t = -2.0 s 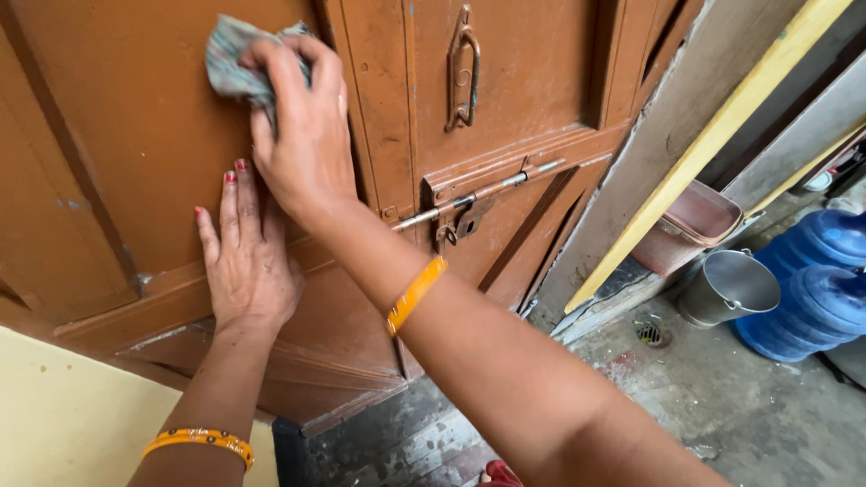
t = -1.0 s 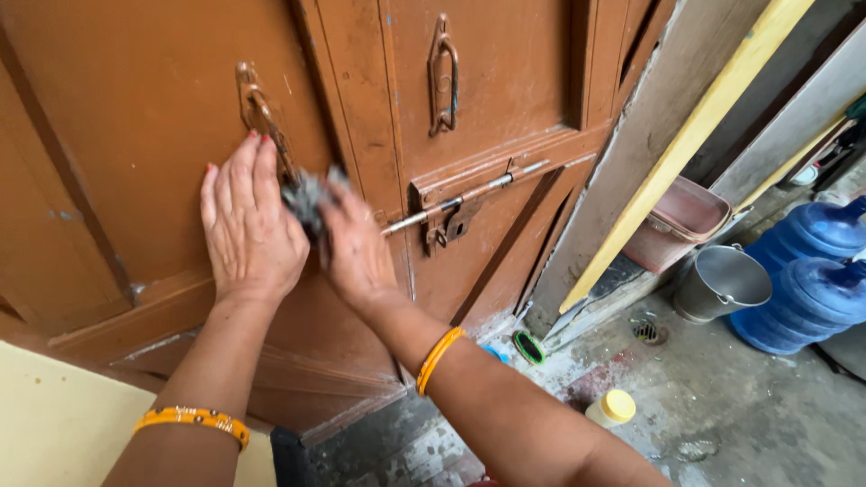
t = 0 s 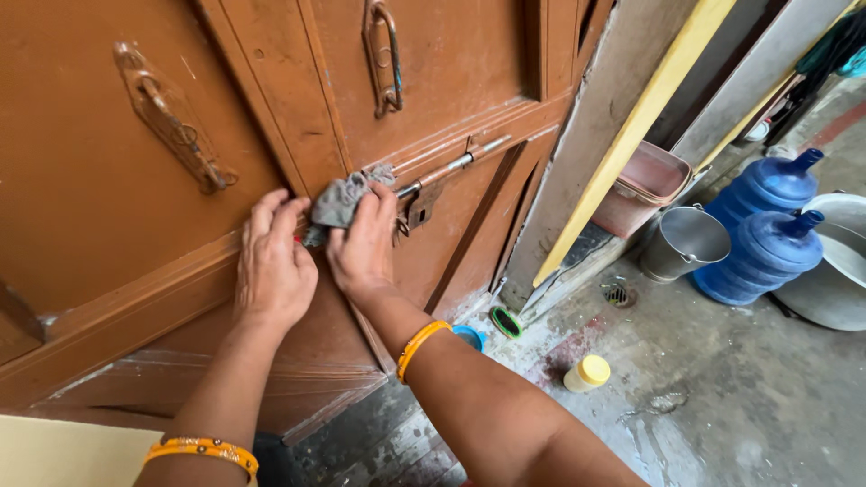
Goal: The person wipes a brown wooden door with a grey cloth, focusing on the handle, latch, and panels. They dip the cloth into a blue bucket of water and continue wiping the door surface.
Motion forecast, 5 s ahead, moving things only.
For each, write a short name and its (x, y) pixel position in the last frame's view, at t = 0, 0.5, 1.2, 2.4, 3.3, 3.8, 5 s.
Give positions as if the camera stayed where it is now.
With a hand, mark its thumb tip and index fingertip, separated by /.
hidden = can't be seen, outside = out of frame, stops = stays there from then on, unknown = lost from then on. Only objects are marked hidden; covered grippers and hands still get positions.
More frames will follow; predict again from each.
grey cloth: (346, 200) (348, 211) (351, 106) outside hidden outside hidden
left hand: (292, 245)/(301, 202) (313, 235)/(321, 201) (284, 148)/(284, 62) (175, 1)/outside outside outside unknown
right hand: (336, 228)/(353, 192) (320, 241)/(350, 206) (305, 155)/(307, 74) outside unknown

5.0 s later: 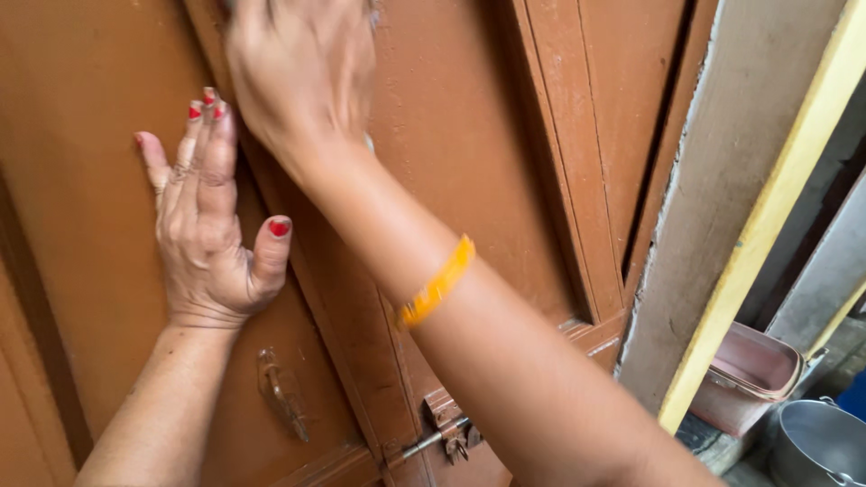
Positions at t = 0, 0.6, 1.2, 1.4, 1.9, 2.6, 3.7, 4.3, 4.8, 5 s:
left hand: (285, 214)/(222, 106) (241, 177)/(187, 91) (236, 184)/(187, 101) (232, 181)/(189, 104) (220, 179)/(186, 102) (106, 32)/outside (112, 43)/outside outside outside outside

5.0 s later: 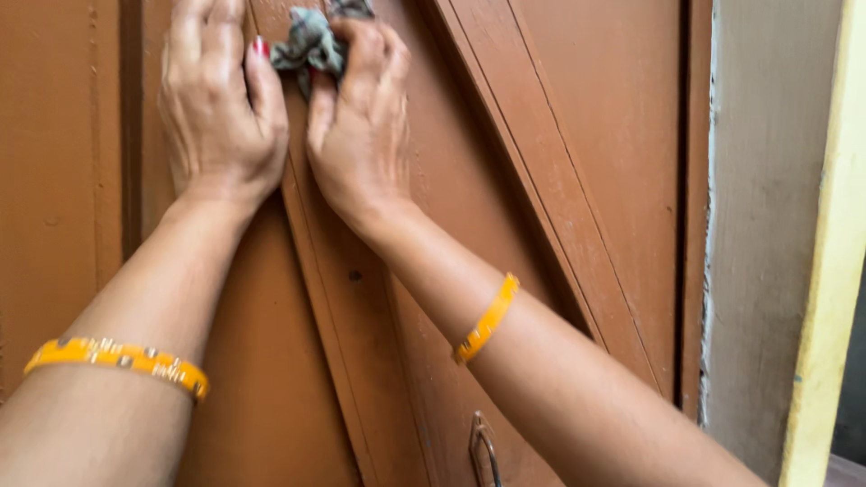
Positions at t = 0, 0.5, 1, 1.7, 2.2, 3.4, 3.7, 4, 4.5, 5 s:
grey cloth: (317, 43) outside outside outside outside outside outside outside outside outside
left hand: (239, 56)/outside (230, 69)/outside (262, 55)/outside (257, 37)/outside outside outside outside outside outside outside
right hand: (326, 69)/(347, 18) outside outside (333, 28)/outside outside outside unknown

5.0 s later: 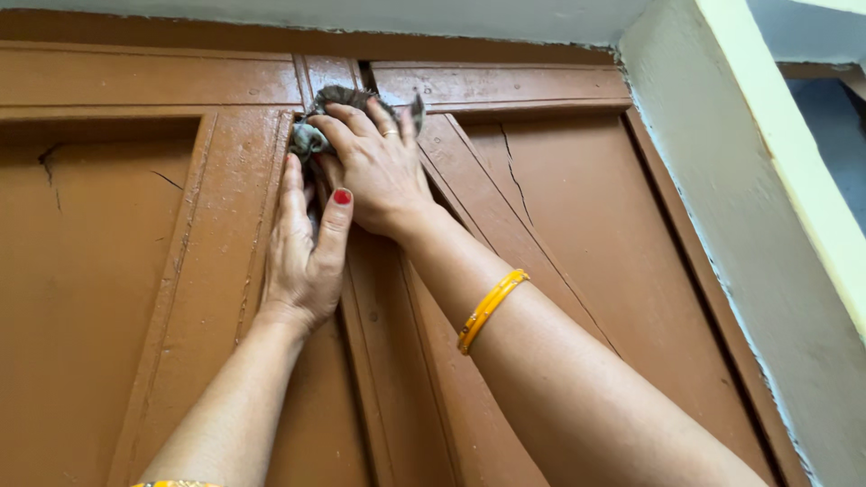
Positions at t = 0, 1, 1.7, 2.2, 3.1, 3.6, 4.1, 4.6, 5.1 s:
grey cloth: (338, 119) (310, 138) (314, 103) (328, 80) (315, 92) (329, 132) (330, 153) (341, 266) (347, 316)
left hand: (345, 198)/(287, 155) (345, 198)/(280, 150) (294, 157)/(280, 97) (303, 144)/(285, 92) (306, 163)/(283, 101) (303, 188)/(284, 128) (292, 180)/(286, 126) (297, 197)/(302, 145) (301, 199)/(308, 151)
right hand: (321, 158)/(316, 118) (318, 177)/(299, 130) (324, 131)/(301, 84) (333, 95)/(320, 56) (316, 114)/(312, 75) (336, 161)/(324, 115) (320, 175)/(319, 173) (354, 278)/(342, 250) (346, 377)/(362, 359)

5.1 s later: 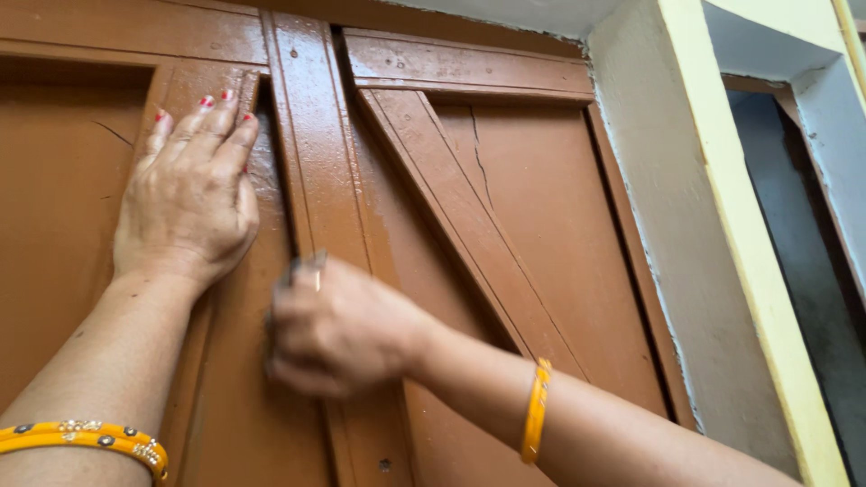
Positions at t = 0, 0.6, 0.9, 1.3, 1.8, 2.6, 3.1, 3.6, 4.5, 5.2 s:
grey cloth: (287, 304) (293, 190) (299, 163) (312, 181) (297, 153) (330, 258) (314, 267) (358, 429) (359, 457) (354, 436)
left hand: (239, 172)/(249, 118) (247, 196)/(255, 138) (242, 206)/(262, 153) (281, 231)/(276, 176) (279, 247)/(265, 187) (281, 258)/(265, 200) (275, 277)/(256, 223) (293, 363)/(271, 301) (295, 442)/(274, 376) (294, 463)/(274, 395)
right hand: (283, 369)/(302, 349) (287, 214)/(289, 167) (295, 180)/(304, 131) (317, 200)/(336, 160) (305, 158)/(324, 129) (351, 279)/(361, 246) (340, 280)/(348, 249) (379, 452)/(385, 398) (377, 476)/(384, 429) (369, 459)/(383, 413)

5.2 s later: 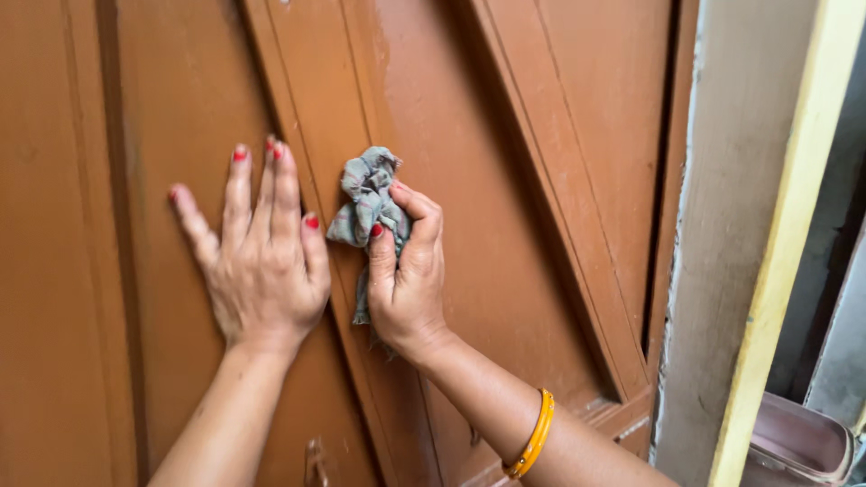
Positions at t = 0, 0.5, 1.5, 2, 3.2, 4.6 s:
grey cloth: (369, 203) (339, 135) (356, 261) (334, 205) (393, 387) (400, 396)
left hand: (307, 219)/(279, 147) (301, 220)/(266, 149) (314, 290)/(273, 231) (334, 344)/(292, 292) (355, 403)/(326, 356) (384, 473)/(357, 432)
right hand: (383, 227)/(401, 185) (355, 165)/(373, 121) (368, 292)/(382, 248) (345, 240)/(364, 194) (402, 413)/(412, 375) (408, 419)/(419, 383)

